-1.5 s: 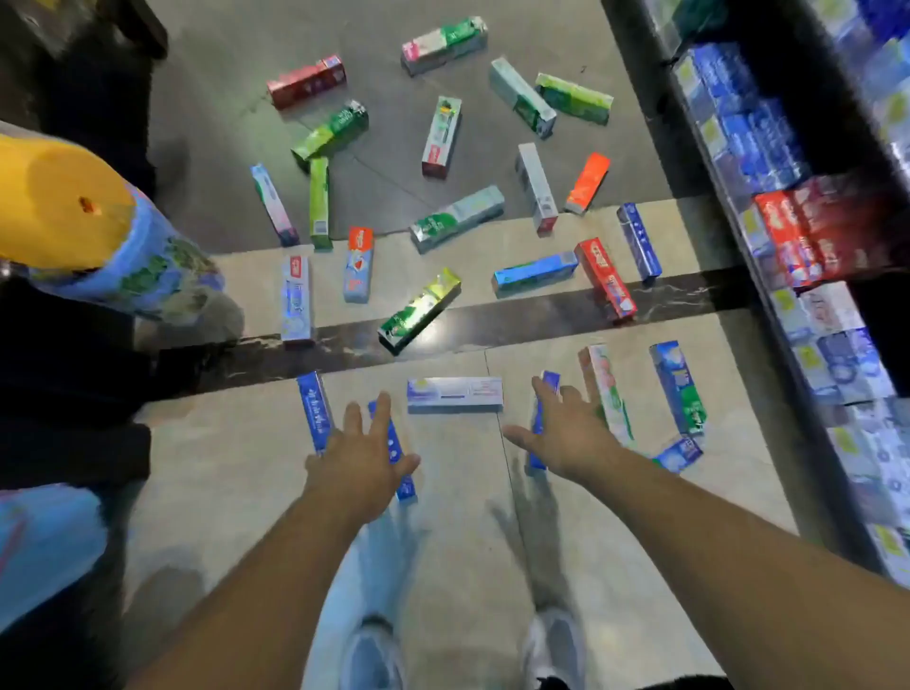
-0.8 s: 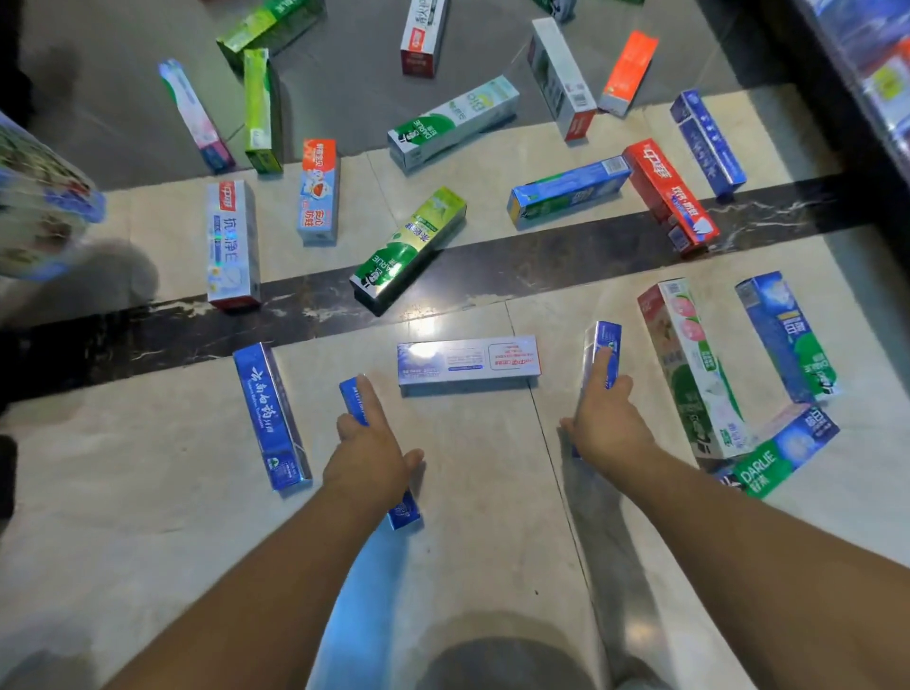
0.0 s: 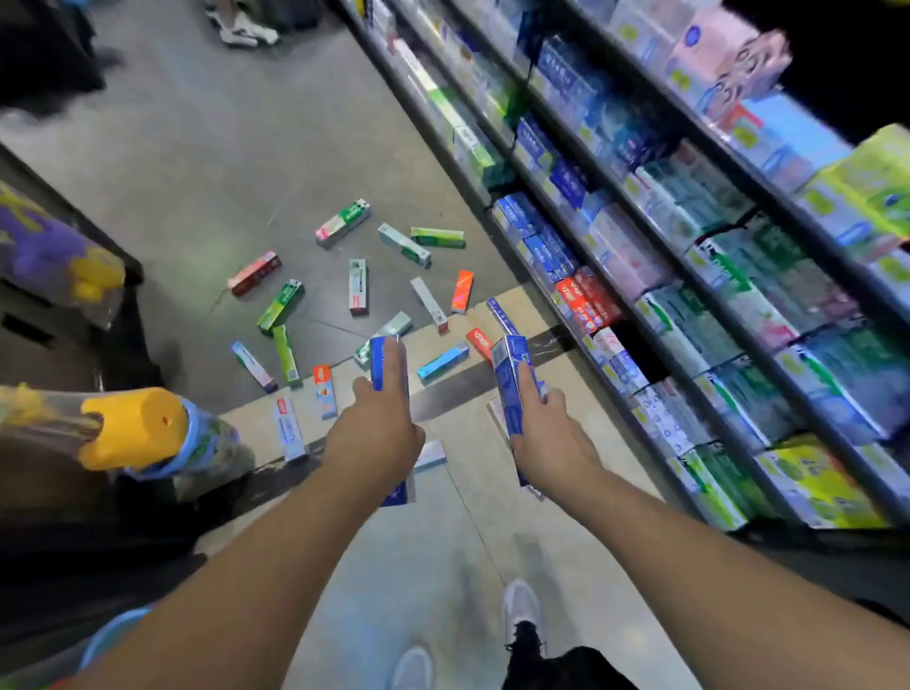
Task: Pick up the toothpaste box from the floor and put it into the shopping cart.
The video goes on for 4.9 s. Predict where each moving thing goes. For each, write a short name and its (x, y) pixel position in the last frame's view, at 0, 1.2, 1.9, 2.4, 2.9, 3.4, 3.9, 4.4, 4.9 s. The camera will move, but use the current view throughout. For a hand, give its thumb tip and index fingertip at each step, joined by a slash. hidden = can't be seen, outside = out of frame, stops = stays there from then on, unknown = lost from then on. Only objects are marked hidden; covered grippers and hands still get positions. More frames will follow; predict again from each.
dark blue toothpaste box: (391, 420) hidden hidden outside outside outside outside outside hidden
dark blue toothpaste box: (516, 410) hidden hidden outside outside outside outside outside hidden

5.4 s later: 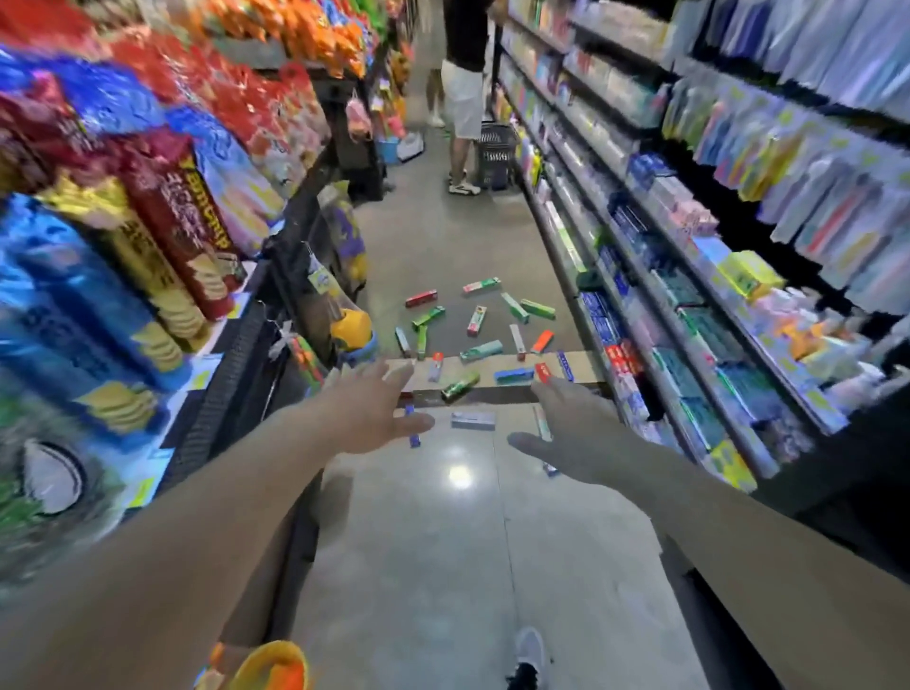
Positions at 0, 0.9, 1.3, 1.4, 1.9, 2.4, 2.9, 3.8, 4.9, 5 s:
blue toothpaste box with white lettering: (412, 425) (412, 425) (412, 425) (412, 425) (412, 425) (413, 422) (414, 388) (517, 183) outside outside
white and lavender toothpaste box: (473, 420) (473, 420) (473, 420) (473, 420) (473, 420) (469, 419) (467, 385) (568, 219) outside outside
left hand: (434, 418)/(413, 359) (440, 284)/(423, 267) (428, 267)/(415, 254) (428, 274)/(416, 260) (426, 371)/(416, 358) (422, 420)/(412, 402) (417, 387)/(412, 367) (528, 192)/(547, 154) outside outside
right hand: (512, 435)/(537, 385) (474, 287)/(484, 269) (451, 268)/(462, 255) (450, 272)/(461, 259) (455, 366)/(462, 352) (468, 422)/(468, 409) (467, 387)/(468, 379) (554, 210)/(589, 206) outside outside

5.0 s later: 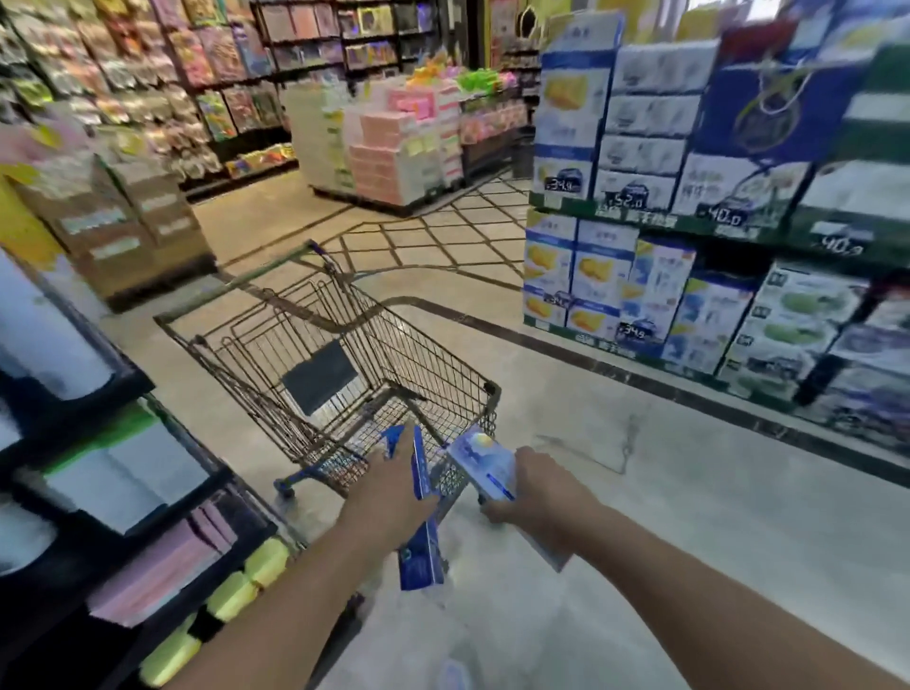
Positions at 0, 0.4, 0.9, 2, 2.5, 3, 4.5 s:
blue toothpaste box with white lettering: (414, 508) (381, 393) (387, 393) (423, 471) (420, 476) (420, 476) hidden
white and lavender toothpaste box: (509, 497) (447, 379) (426, 377) (431, 459) (428, 461) (428, 461) hidden
left hand: (433, 495)/(407, 412) (396, 385)/(380, 330) (398, 386)/(373, 353) (434, 469)/(408, 461) (414, 455)/(399, 463) (358, 349)/(325, 364) unknown
right hand: (479, 508)/(513, 475) (430, 379)/(452, 368) (430, 373)/(431, 370) (429, 461)/(431, 454) (417, 444)/(423, 440) (381, 345)/(374, 335) unknown

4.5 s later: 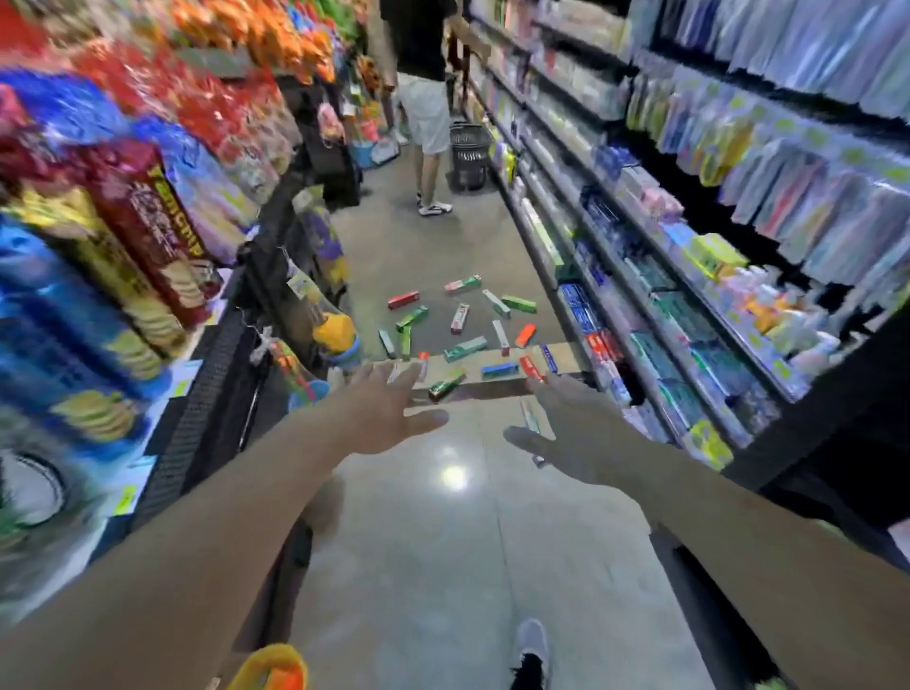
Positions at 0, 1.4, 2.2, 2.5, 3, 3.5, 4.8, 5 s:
white, green and pink Darlie toothpaste box: (530, 420) (530, 420) (530, 420) (532, 417) (530, 411) (559, 294) (901, 594) outside
blue and green Darlie toothpaste box: hidden (554, 442) (554, 442) (554, 440) (559, 441) (598, 328) outside outside
left hand: (445, 415)/(420, 362) (553, 255)/(548, 246) (549, 383)/(539, 367) (545, 419)/(533, 403) (539, 415)/(531, 391) (565, 299)/(572, 274) (890, 601)/outside outside
right hand: (508, 438)/(529, 388) (575, 263)/(598, 259) (567, 398)/(585, 399) (560, 432)/(578, 435) (560, 437)/(579, 427) (593, 327)/(621, 311) outside outside

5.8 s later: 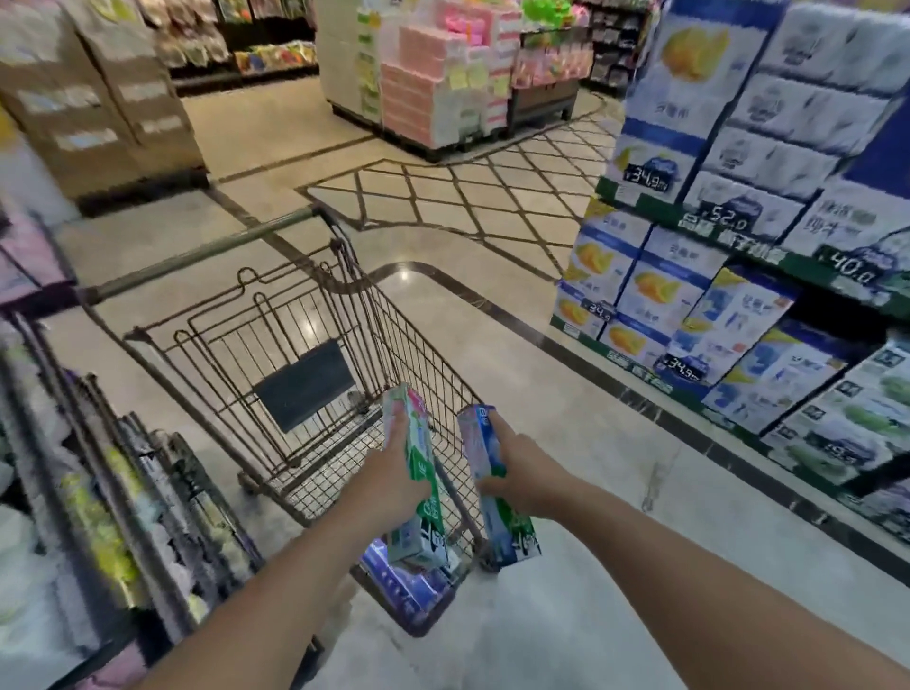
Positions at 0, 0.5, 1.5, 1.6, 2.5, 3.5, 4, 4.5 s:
white, green and pink Darlie toothpaste box: (412, 478) (415, 451) (435, 510) (435, 510) (435, 514) (435, 514) hidden hidden
blue and green Darlie toothpaste box: (496, 485) (456, 444) (454, 510) (454, 511) (451, 505) (451, 505) hidden hidden
left hand: (430, 488)/(401, 404) (430, 454)/(399, 412) (459, 520)/(423, 494) (454, 528)/(422, 494) (417, 484)/(380, 483) outside unknown
right hand: (472, 481)/(490, 403) (452, 440)/(444, 396) (452, 506)/(445, 500) (452, 508)/(445, 500) (437, 468)/(440, 451) outside/(230, 588) unknown

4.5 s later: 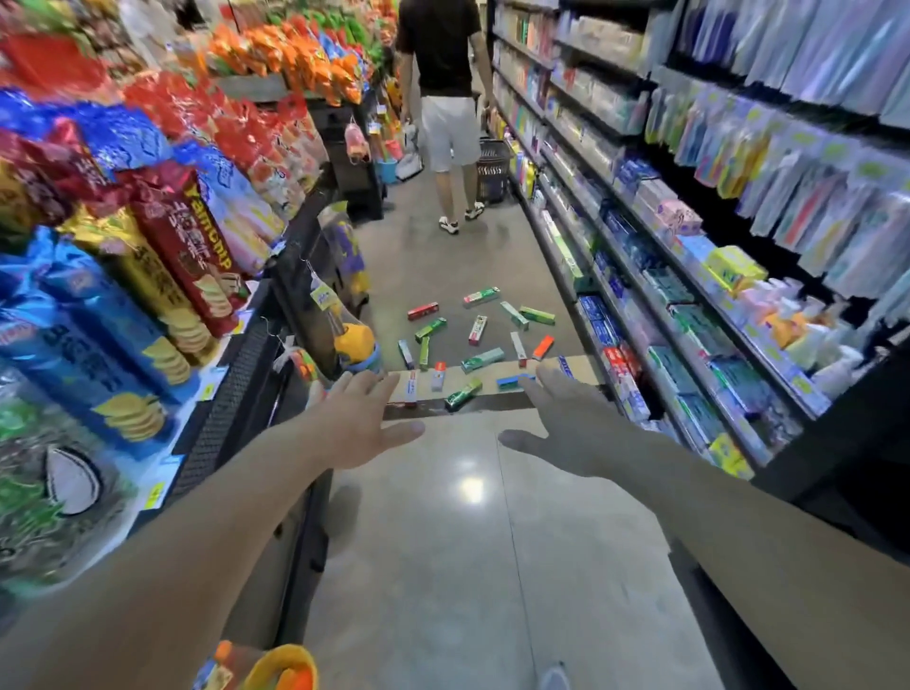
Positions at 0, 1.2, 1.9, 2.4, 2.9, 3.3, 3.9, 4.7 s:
pale blue Colgate toothpaste box: (411, 388) (411, 388) (411, 388) (411, 388) (411, 388) (411, 388) (410, 358) (463, 179)
lime and dark green Darlie toothpaste box: (462, 394) (462, 394) (462, 394) (462, 394) (462, 394) (463, 392) (453, 363) (507, 198)
left hand: (423, 423)/(398, 369) (418, 238)/(401, 228) (422, 228)/(408, 223) (421, 256)/(410, 251) (420, 355)/(413, 344) (420, 386)/(411, 371) (416, 356)/(408, 338) (472, 183)/(478, 156)
right hand: (503, 434)/(521, 375) (449, 241)/(461, 223) (440, 226)/(447, 217) (438, 253)/(447, 248) (450, 356)/(463, 348) (449, 389)/(472, 375) (447, 361)/(458, 356) (495, 199)/(511, 193)

